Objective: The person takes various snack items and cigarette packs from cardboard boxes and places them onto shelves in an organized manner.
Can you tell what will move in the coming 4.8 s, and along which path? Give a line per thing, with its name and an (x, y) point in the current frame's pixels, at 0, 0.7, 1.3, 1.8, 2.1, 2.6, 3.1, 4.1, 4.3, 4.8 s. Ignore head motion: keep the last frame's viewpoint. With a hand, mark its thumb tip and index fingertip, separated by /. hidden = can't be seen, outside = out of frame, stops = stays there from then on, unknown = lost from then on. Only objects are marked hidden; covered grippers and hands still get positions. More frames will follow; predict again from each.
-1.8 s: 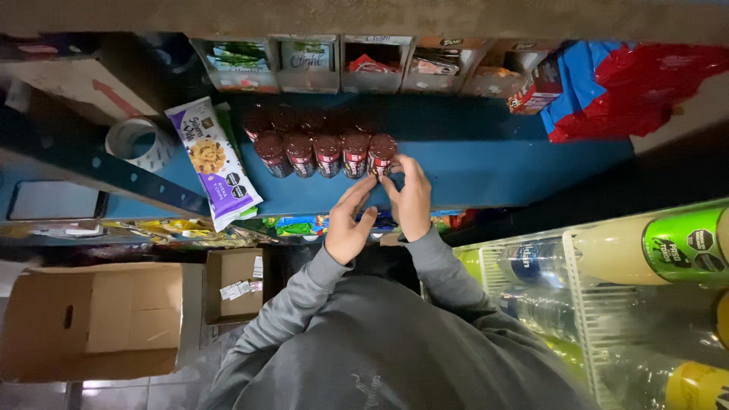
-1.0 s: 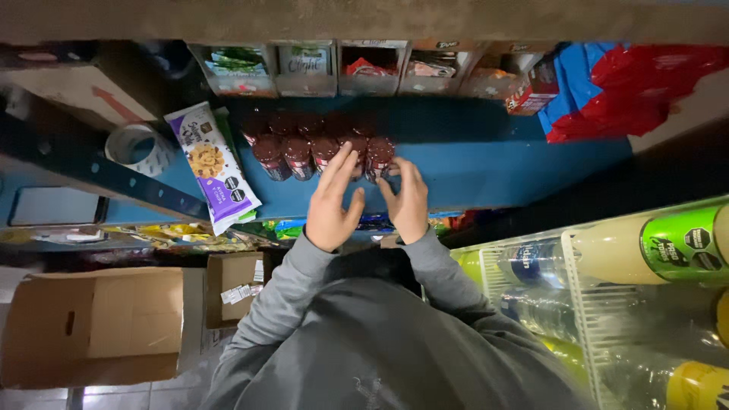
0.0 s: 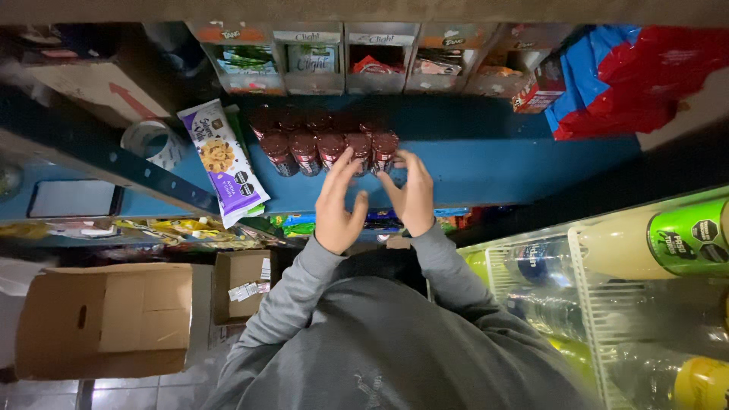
left hand: (359, 190)/(359, 161) (309, 167)/(251, 145) (306, 170)/(253, 139) (307, 167)/(255, 137) (307, 165)/(253, 136) (306, 163)/(251, 134) (306, 164)/(247, 136) (323, 160)/(247, 135) (321, 160)/(245, 136) (317, 158)/(247, 140)
right hand: (381, 170)/(398, 147) (352, 163)/(388, 116) (351, 162)/(379, 122) (350, 159)/(377, 119) (351, 158)/(377, 119) (347, 152)/(375, 114) (346, 154)/(380, 113) (346, 156)/(372, 124) (346, 162)/(377, 126) (359, 170)/(395, 133)

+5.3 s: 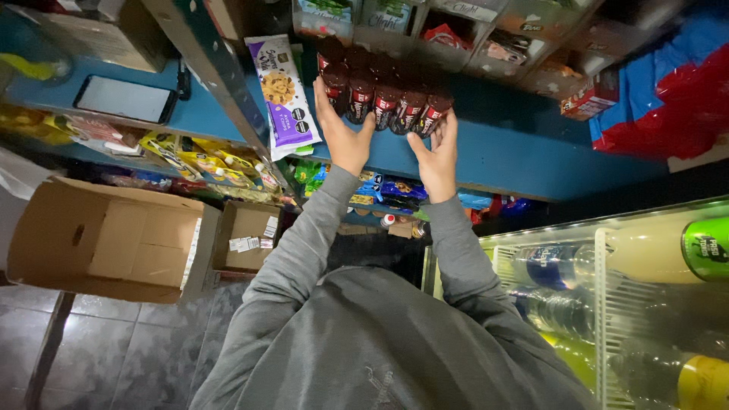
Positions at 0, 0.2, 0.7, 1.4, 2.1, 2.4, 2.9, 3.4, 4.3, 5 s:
white Master cigarette carton: (193, 245) (193, 245) (193, 245) (193, 245) (193, 245) (193, 245) (193, 245) (193, 245) (193, 245) (218, 263)
left hand: (368, 112)/(316, 77) (363, 110)/(317, 82) (364, 164)/(348, 136) (306, 232)/(309, 224) (257, 269)/(263, 272) (254, 270)/(257, 271) (240, 264)/(243, 265) (195, 269)/(200, 268) (156, 273)/(168, 285) (183, 278)/(200, 282)
right hand: (405, 134)/(449, 104) (411, 140)/(452, 112) (405, 163)/(418, 147) (294, 222)/(288, 220) (233, 254)/(228, 255) (227, 250)/(223, 252) (210, 229)/(206, 232) (188, 237)/(185, 240) (188, 255)/(186, 247) (207, 247)/(213, 239)

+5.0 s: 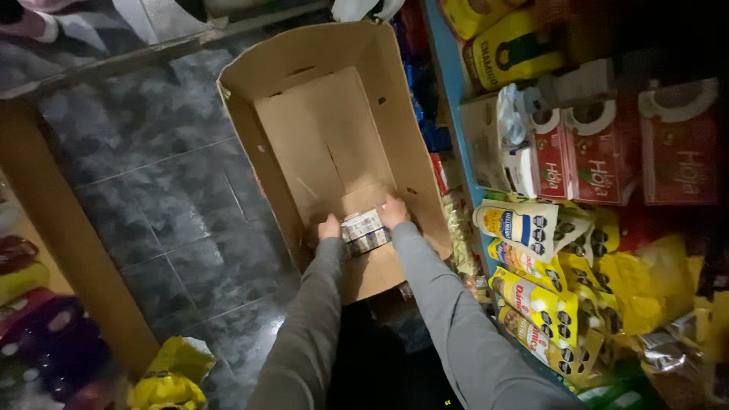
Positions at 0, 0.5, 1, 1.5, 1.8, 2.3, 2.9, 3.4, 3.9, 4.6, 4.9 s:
white Master cigarette carton: (361, 225) (361, 222) (365, 212) (383, 221) (407, 267) (481, 394) outside outside outside outside outside
left hand: (332, 213)/(332, 222) (327, 210)/(328, 219) (341, 197)/(316, 197) (336, 219)/(324, 200) (346, 265)/(333, 242) (396, 395)/(381, 336) outside outside outside outside outside
right hand: (375, 206)/(383, 200) (384, 202)/(389, 198) (399, 208)/(401, 205) (431, 235)/(453, 217) (471, 274)/(505, 258) outside outside outside outside outside outside

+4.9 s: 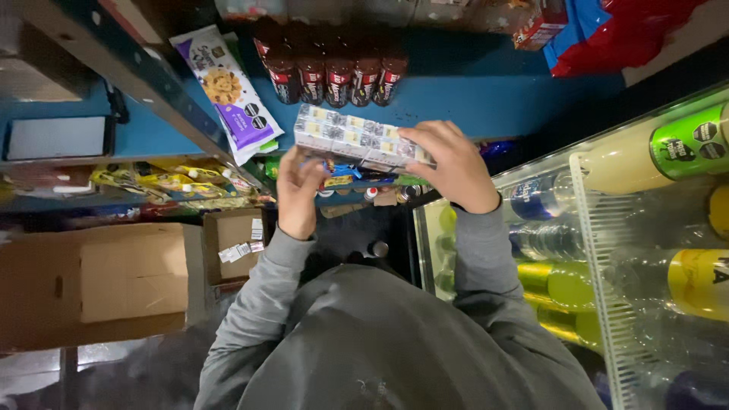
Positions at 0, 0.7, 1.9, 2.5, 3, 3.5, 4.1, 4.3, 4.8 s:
white Master cigarette carton: (362, 139) (374, 113) (417, 111) (451, 113) (476, 108) (472, 106) (471, 103) (471, 99) (478, 93)
left hand: (326, 170)/(305, 142) (332, 156)/(308, 121) (358, 157)/(336, 118) (379, 167)/(373, 116) (402, 169)/(401, 116) (437, 177)/(441, 142) (442, 176)/(437, 136) (448, 175)/(437, 134) (465, 176)/(441, 127)
right hand: (408, 164)/(400, 134) (414, 126)/(405, 95) (476, 136)/(503, 112) (495, 141)/(530, 119) (469, 156)/(490, 128) (456, 161)/(474, 121) (452, 160)/(472, 118) (460, 155)/(476, 114) (465, 141)/(499, 112)

